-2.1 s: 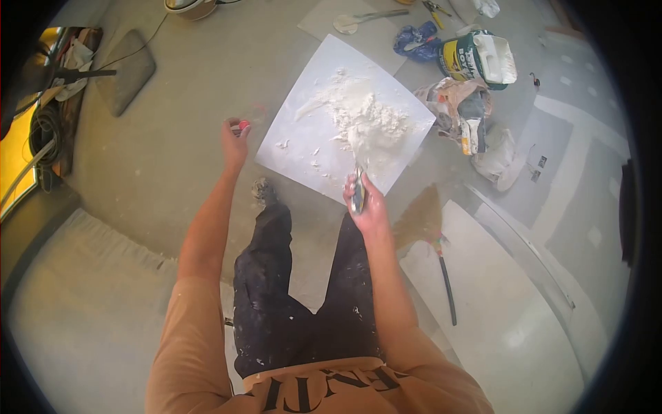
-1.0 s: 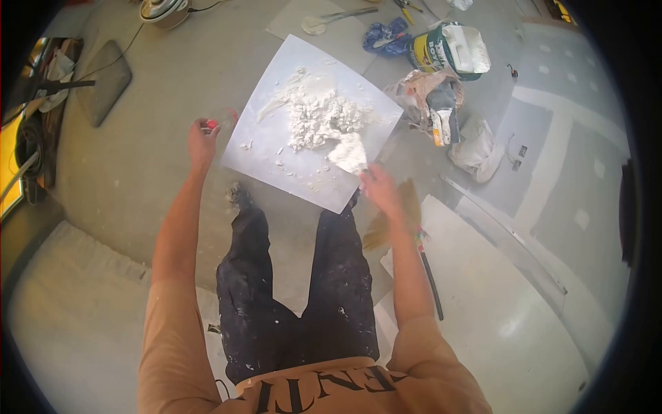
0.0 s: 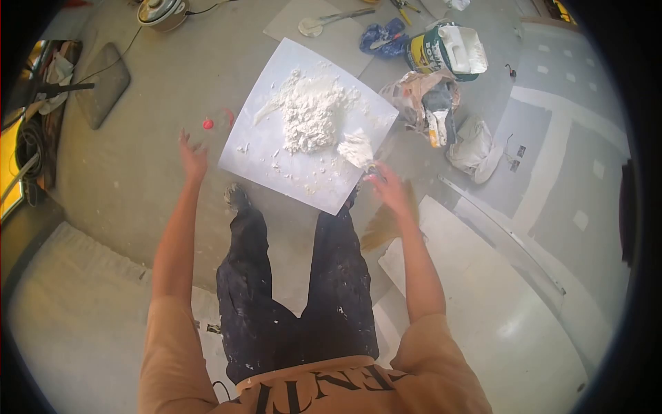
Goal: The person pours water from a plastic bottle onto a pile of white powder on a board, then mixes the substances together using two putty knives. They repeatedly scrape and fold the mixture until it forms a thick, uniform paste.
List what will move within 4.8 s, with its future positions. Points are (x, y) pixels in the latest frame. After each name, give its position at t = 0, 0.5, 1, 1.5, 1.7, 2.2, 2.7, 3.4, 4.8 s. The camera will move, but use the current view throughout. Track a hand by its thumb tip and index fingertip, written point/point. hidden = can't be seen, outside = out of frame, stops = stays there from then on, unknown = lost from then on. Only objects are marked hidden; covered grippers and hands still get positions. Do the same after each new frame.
putty knife with black and yellow handle: (362, 158) (366, 147) (353, 158) (364, 180) (374, 168) (389, 185) (374, 163) (364, 194) (319, 205)
wide putty knife with white-coated handle: (438, 113) (438, 113) (438, 113) (442, 109) (441, 104) (423, 138) (354, 182) (310, 173) (252, 226)
left hand: (204, 145)/(182, 125) (252, 233)/(229, 216) (436, 174)/(432, 165) (451, 130)/(442, 114) (448, 124)/(440, 110) (434, 149)/(423, 133) (354, 207)/(348, 181) (306, 204)/(300, 183) (259, 255)/(241, 242)
right hand: (371, 176)/(373, 158) (376, 156)/(372, 146) (348, 181)/(362, 157) (369, 208)/(366, 191) (377, 201)/(375, 183) (391, 192)/(386, 177) (373, 178)/(371, 166) (374, 206)/(371, 199) (322, 210)/(319, 210)

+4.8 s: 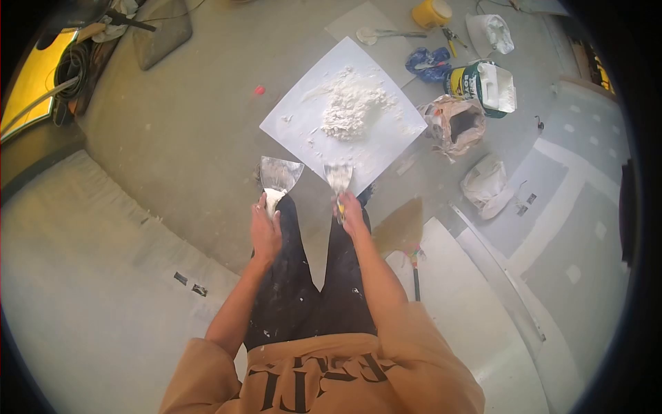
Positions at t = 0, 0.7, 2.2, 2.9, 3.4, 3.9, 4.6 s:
putty knife with black and yellow handle: (338, 186) (323, 169) (282, 143) (366, 174) (360, 135) (370, 129) (363, 118)
wide putty knife with white-coated handle: (277, 182) (267, 190) (218, 163) (279, 172) (283, 177) (250, 156) (261, 160)
left hand: (276, 210)/(263, 192) (269, 217)/(258, 204) (233, 191)/(217, 180) (262, 198)/(256, 180) (261, 200)/(254, 183) (238, 185)/(233, 169) (248, 188)/(244, 172)
right hand: (340, 190)/(337, 190) (321, 174)/(320, 173) (277, 146)/(278, 144) (367, 181)/(367, 177) (361, 142)/(356, 138) (367, 145)/(370, 128) (357, 128)/(358, 117)

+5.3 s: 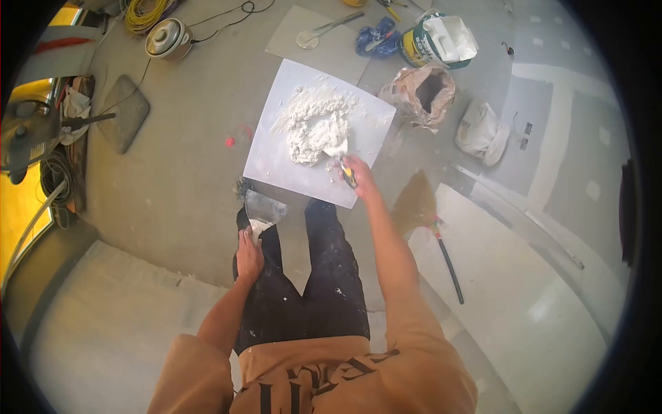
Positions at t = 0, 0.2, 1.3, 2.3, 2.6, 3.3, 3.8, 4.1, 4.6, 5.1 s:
putty knife with black and yellow handle: (339, 155) (331, 134) (323, 133) (382, 116) (355, 93) (362, 96) (282, 84) (267, 122) (324, 152) (331, 157)
wide putty knife with white-coated handle: (263, 213) (262, 214) (260, 215) (269, 206) (260, 213) (245, 223) (241, 225) (238, 224) (262, 205) (324, 180)
left hand: (259, 238)/(250, 226) (258, 238)/(249, 225) (256, 240)/(246, 227) (270, 232)/(259, 222) (263, 238)/(251, 229) (250, 248)/(238, 240) (247, 249)/(234, 242) (245, 248)/(232, 242) (261, 231)/(248, 217) (319, 204)/(314, 187)
right hand: (344, 159)/(341, 154) (331, 147)/(334, 134) (331, 145)/(327, 133) (398, 117)/(393, 114) (366, 83)/(359, 81) (375, 94)/(372, 89) (284, 67)/(282, 70) (271, 112)/(272, 106) (337, 168)/(325, 149) (337, 171)/(333, 162)

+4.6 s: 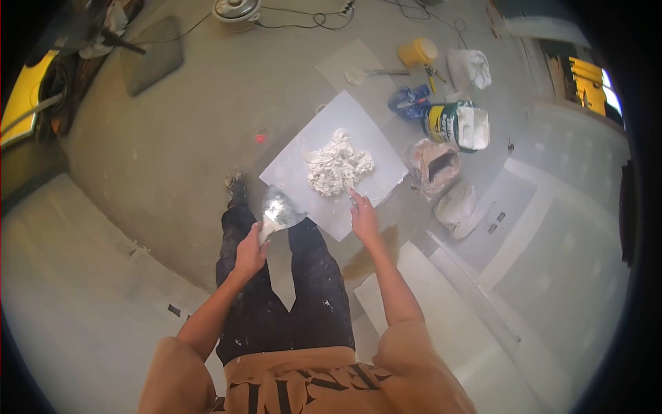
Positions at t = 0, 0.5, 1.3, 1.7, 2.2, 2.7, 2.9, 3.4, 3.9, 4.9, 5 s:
putty knife with black and yellow handle: (350, 188) (356, 196) (378, 208) (352, 187) (356, 184) (359, 198) (364, 202) (359, 206) (396, 207) (367, 178) (370, 178)
wide putty knife with white-coated handle: (277, 214) (348, 214) (342, 201) (332, 199) (336, 205) (350, 203) (358, 204) (351, 197) (335, 188) (330, 199) (328, 195)
left hand: (267, 239)/(259, 220) (337, 234)/(338, 217) (312, 218)/(327, 200) (307, 220)/(321, 203) (309, 223)/(323, 208) (334, 225)/(341, 202) (343, 222)/(348, 202) (342, 214)/(343, 198) (315, 207)/(317, 189) (303, 218)/(307, 203) (302, 218)/(305, 202)
right hand: (355, 206)/(352, 187) (357, 210)/(354, 200) (393, 219)/(389, 212) (358, 196)/(357, 192) (360, 192)/(357, 185) (353, 204)/(359, 195) (360, 209)/(364, 203) (353, 221)/(361, 213) (404, 221)/(408, 212) (369, 184)/(375, 178) (373, 186)/(380, 177)

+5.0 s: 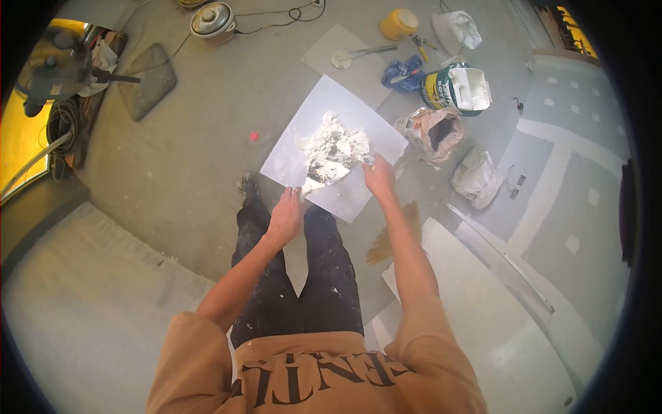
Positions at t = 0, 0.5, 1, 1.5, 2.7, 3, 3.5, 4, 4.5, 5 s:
putty knife with black and yellow handle: (361, 153) (354, 178) (361, 161) (361, 170) (351, 230) (341, 182) (354, 202) (362, 170) (367, 190) (380, 165)
wide putty knife with white-coated handle: (320, 176) (310, 172) (317, 176) (338, 178) (307, 164) (304, 161) (301, 156) (305, 164) (295, 166) (282, 182)
left hand: (298, 202)/(299, 187) (295, 194)/(293, 181) (306, 203)/(298, 188) (330, 196)/(319, 188) (291, 186)/(291, 184) (290, 183)/(292, 184) (287, 177)/(289, 181) (292, 186)/(294, 192) (295, 194)/(296, 191) (287, 207)/(286, 205)
right hand: (365, 160)/(372, 151) (360, 191)/(366, 186) (363, 167)/(369, 169) (358, 175)/(367, 166) (356, 237)/(352, 232) (345, 188)/(341, 187) (354, 215)/(355, 206) (366, 182)/(364, 177) (370, 206)/(370, 199) (388, 175)/(387, 170)

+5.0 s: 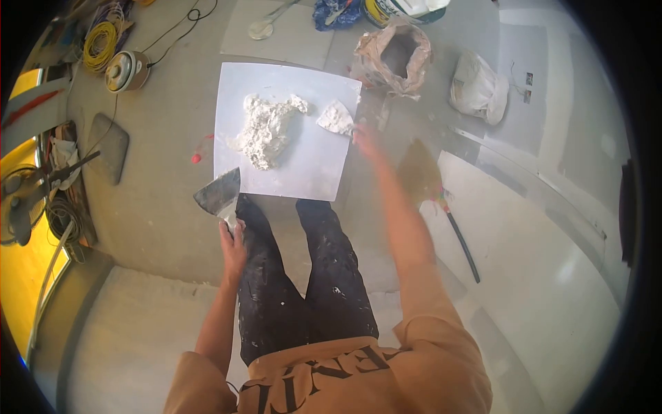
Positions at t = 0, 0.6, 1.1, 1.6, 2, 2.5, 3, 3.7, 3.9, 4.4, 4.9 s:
putty knife with black and yellow handle: (340, 122) (306, 119) (346, 135) (286, 109) (356, 141) (359, 105) (369, 97) (252, 82) (242, 118) (232, 96) (216, 138)
wide putty knife with white-coated handle: (221, 199) (244, 213) (258, 217) (275, 221) (276, 218) (280, 215) (281, 219) (261, 230) (259, 230) (255, 239) (260, 239)
left hand: (237, 222)/(237, 220) (256, 235)/(246, 230) (272, 239)/(259, 235) (285, 241)/(272, 238) (288, 239)/(273, 235) (292, 235)/(275, 232) (291, 240)/(277, 236) (274, 249)/(263, 248) (271, 249)/(260, 247) (267, 257)/(258, 256) (272, 257)/(264, 254)
right hand: (353, 131)/(352, 124) (321, 135)/(323, 122) (355, 147)/(355, 140) (294, 103)/(292, 97) (362, 155)/(362, 144) (370, 119)/(369, 110) (387, 101)/(382, 93) (255, 69)/(258, 70) (248, 104)/(248, 102) (229, 82)/(226, 84) (198, 131)/(201, 126)

